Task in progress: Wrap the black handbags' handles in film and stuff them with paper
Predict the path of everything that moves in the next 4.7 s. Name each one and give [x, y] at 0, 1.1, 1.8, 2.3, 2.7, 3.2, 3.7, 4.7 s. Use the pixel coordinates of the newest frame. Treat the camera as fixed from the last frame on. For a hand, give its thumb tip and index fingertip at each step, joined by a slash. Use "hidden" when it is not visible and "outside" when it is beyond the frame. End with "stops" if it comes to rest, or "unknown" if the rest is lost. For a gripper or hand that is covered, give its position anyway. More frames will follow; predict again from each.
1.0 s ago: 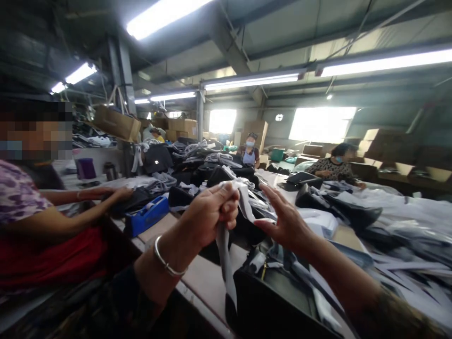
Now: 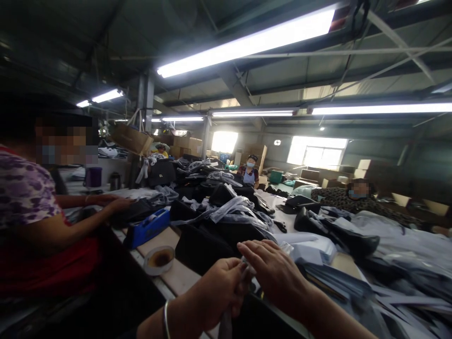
black handbag strap in clear film sleeve: [246, 271] [219, 205] [233, 226] [244, 236] [249, 240] [250, 247] [254, 253] [253, 271]
left hand: [254, 261]/[249, 282] [198, 181]/[200, 186] [236, 204]/[236, 204] unknown
right hand: [252, 268]/[236, 253] [275, 280]/[273, 284] [229, 250]/[230, 259] [238, 254]/[241, 267] [248, 273]/[253, 293] [256, 276]/[258, 289] [261, 259]/[265, 278] [261, 274]/[258, 277]

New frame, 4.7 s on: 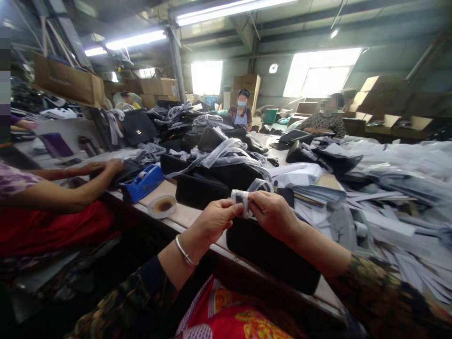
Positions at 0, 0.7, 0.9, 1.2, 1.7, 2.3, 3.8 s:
black handbag strap in clear film sleeve: [244, 202] [248, 199] [249, 194] [256, 192] [267, 193] [265, 198] [257, 206]
left hand: [246, 205]/[243, 211] [241, 209]/[235, 217] [247, 206]/[243, 213] [254, 219]/[255, 226] [260, 203]/[258, 210] [259, 216]/[259, 225] [267, 194]/[254, 207]
right hand: [251, 202]/[249, 206] [246, 219]/[245, 228] [245, 216]/[248, 227] [246, 203]/[250, 216] [258, 214]/[254, 218] [256, 204]/[262, 214] [260, 197]/[260, 199]

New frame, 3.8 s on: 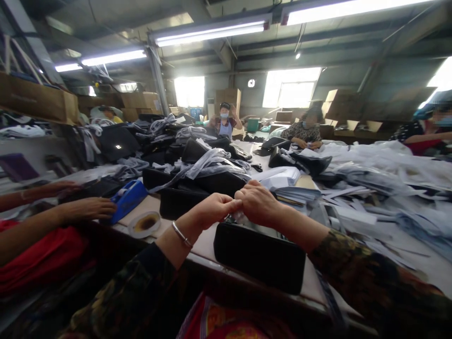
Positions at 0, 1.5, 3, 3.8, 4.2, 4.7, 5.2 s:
black handbag strap in clear film sleeve: [237, 213] [235, 205] [238, 204] [242, 202] [249, 199] [241, 209] [246, 199]
left hand: [244, 201]/[234, 215] [233, 198]/[229, 210] [239, 194]/[234, 203] [244, 195]/[241, 205] [252, 207]/[248, 210] [242, 205]/[233, 215] [246, 203]/[244, 207]
right hand: [240, 204]/[241, 206] [236, 203]/[233, 201] [240, 201]/[237, 200] [248, 193]/[248, 202] [247, 198]/[252, 202] [245, 204]/[254, 207] [247, 203]/[254, 206]

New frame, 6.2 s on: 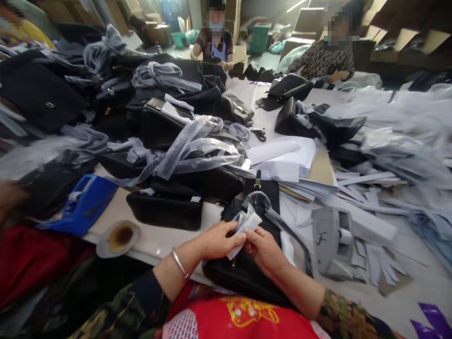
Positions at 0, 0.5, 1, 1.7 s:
left hand: [248, 238]/[244, 237] [254, 233]/[247, 239] [254, 229]/[251, 232] [251, 211]/[248, 219]
right hand: [245, 229]/[244, 234] [252, 228]/[246, 232] [253, 216]/[256, 226] [246, 225]/[243, 233]

